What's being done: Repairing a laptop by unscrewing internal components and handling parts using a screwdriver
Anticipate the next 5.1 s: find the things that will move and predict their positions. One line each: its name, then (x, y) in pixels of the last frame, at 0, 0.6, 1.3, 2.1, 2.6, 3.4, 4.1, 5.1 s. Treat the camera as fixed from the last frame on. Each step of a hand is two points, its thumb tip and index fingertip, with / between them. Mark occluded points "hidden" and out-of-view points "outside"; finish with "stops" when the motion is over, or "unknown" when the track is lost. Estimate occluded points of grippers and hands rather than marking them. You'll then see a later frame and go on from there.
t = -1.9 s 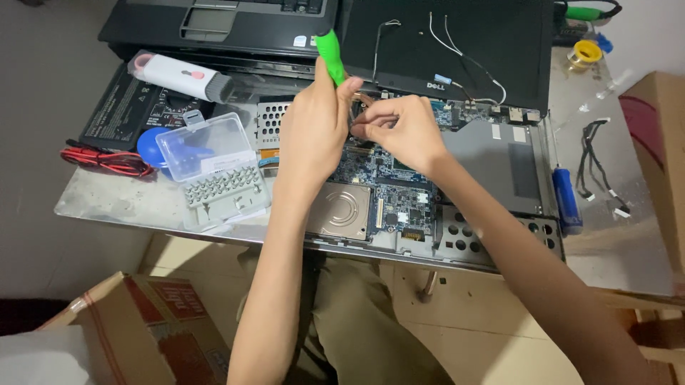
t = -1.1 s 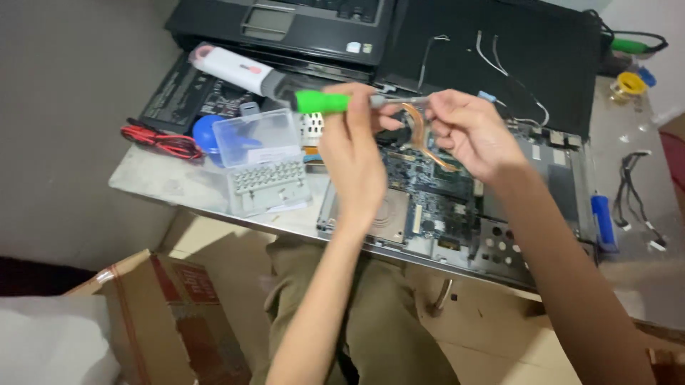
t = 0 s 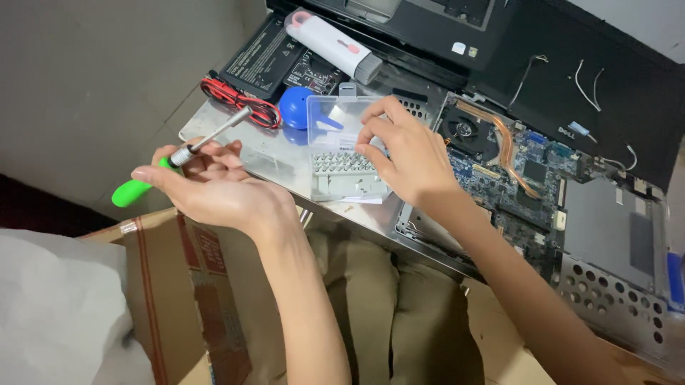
green-handled screwdriver: (178, 158) (187, 156) (191, 152) (384, 117) (439, 134) (442, 147) (447, 144) (490, 120)
small metal screwdriver bit: hidden hidden hidden (513, 123) (531, 145) (545, 153) (548, 147) hidden
left hand: (134, 181)/(176, 142) (142, 176)/(189, 146) (145, 170)/(193, 141) (378, 104)/(384, 105) (437, 120)/(433, 119) (439, 134)/(435, 131) (449, 134)/(441, 131) (527, 132)/(496, 96)
right hand: (363, 150)/(367, 152) (364, 150)/(362, 152) (369, 153)/(374, 152) (530, 126)/(513, 126) (548, 147)/(529, 140) (561, 150)/(557, 152) (554, 153)/(549, 152) (498, 155)/(486, 153)

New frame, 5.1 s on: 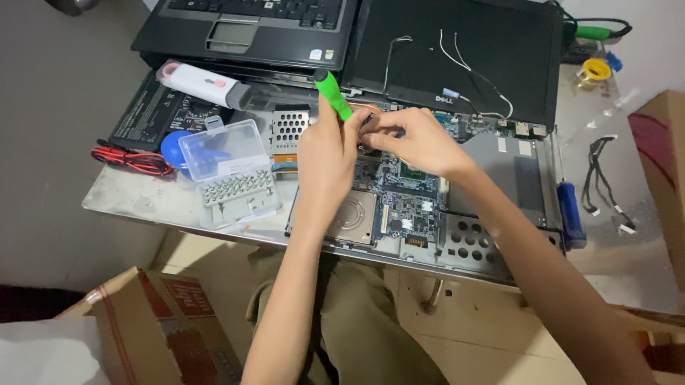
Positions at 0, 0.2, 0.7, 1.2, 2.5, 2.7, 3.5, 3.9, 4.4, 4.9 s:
green-handled screwdriver: (344, 109) (343, 110) (373, 101) (383, 101) (375, 100) stops
left hand: (366, 111)/(335, 87) (371, 107)/(335, 77) (387, 110)/(375, 70) (388, 115)/(375, 95) (388, 112)/(365, 120) (386, 111)/(365, 119) (386, 110)/(368, 119) (387, 112)/(367, 122) (388, 118)/(374, 104) (388, 115)/(370, 113)
right hand: (369, 137)/(362, 137) (363, 137)/(361, 138) (409, 75)/(392, 43) (381, 82)/(368, 61) (385, 72)/(363, 54) (380, 70)/(359, 50) (379, 70)/(359, 45) (377, 75)/(356, 49) (372, 75)/(364, 58) (381, 83)/(371, 50)

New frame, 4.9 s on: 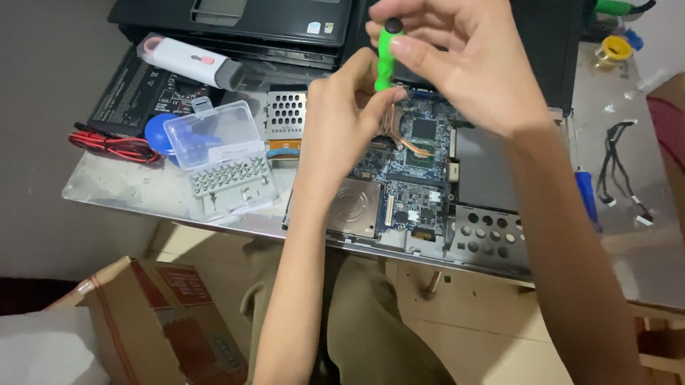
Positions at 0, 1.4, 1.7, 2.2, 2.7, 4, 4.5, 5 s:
green-handled screwdriver: (383, 81) (386, 76) (378, 76) (383, 83) (396, 85) (278, 32) (195, 34) outside
small metal screwdriver bit: hidden hidden hidden hidden hidden (379, 64) (329, 55) hidden
left hand: (399, 94)/(379, 91) (404, 87)/(377, 84) (405, 85)/(374, 68) (406, 97)/(373, 74) (405, 103)/(386, 103) (279, 41)/(276, 17) (192, 43)/(185, 13) outside
right hand: (394, 55)/(384, 14) (369, 44)/(384, 5) (371, 36)/(363, 12) (386, 46)/(367, 21) (385, 51)/(389, 26) (395, 69)/(384, 72) (339, 58)/(335, 61) (353, 75)/(348, 80)

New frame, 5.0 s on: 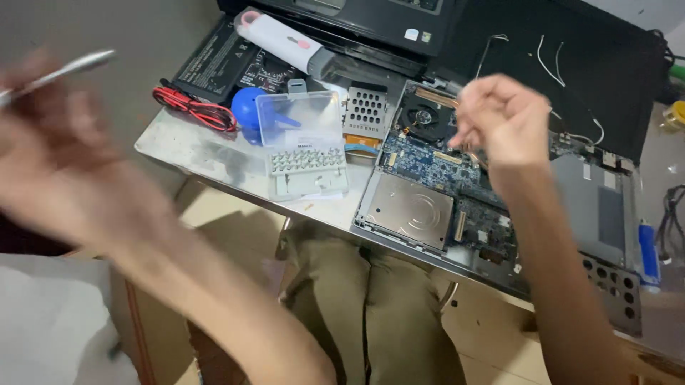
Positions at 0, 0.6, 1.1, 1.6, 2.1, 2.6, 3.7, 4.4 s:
green-handled screwdriver: (9, 97) outside (26, 86) (31, 87) (107, 73) (203, 57) (401, 83) (432, 103)
small metal screwdriver bit: hidden hidden hidden hidden (310, 64) (361, 30) (460, 103) hidden
left hand: (12, 114)/(14, 70) outside (10, 104)/outside (14, 105)/outside (111, 70)/(93, 47) (210, 51)/(194, 46) (427, 98)/(410, 73) (445, 119)/(445, 90)
right hand: (460, 89)/(453, 93) (326, 142)/(335, 146) (315, 147)/(317, 150) (312, 145)/(317, 150) (327, 59)/(326, 63) (383, 35)/(379, 36) (468, 96)/(452, 91) (453, 128)/(440, 121)

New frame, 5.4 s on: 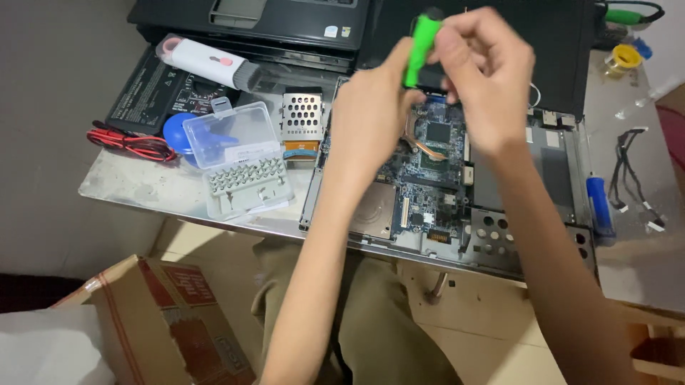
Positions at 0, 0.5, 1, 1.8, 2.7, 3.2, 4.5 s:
green-handled screwdriver: (412, 77) (415, 75) (419, 73) (406, 71) (417, 75) (404, 75) (427, 75)
left hand: (412, 99)/(412, 44) (417, 94)/(423, 72) (436, 87)/(413, 72) (412, 84)/(423, 56) (423, 95)/(411, 79) (406, 93)/(411, 83) (441, 47)/outside
right hand: (435, 41)/(435, 37) (435, 46)/(417, 25) (424, 43)/(432, 15) (422, 36)/(410, 11) (412, 49)/outside (403, 46)/(409, 13) (415, 119)/(398, 100)

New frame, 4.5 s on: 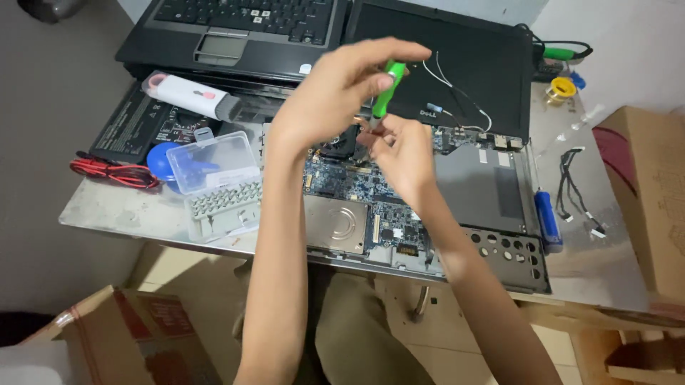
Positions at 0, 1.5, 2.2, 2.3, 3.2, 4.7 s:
green-handled screwdriver: (380, 108) (382, 85) (374, 84) (371, 81) (374, 85) (374, 89)
left hand: (386, 87)/(422, 52) (404, 77)/(398, 53) (389, 85)/(374, 59) (387, 79)/(381, 43) (394, 85)/(384, 45) (395, 79)/(370, 64)
right hand: (375, 145)/(360, 129) (374, 118)/(378, 96) (369, 111)/(374, 95) (371, 108)/(367, 87) (381, 117)/(364, 99) (378, 119)/(379, 98)

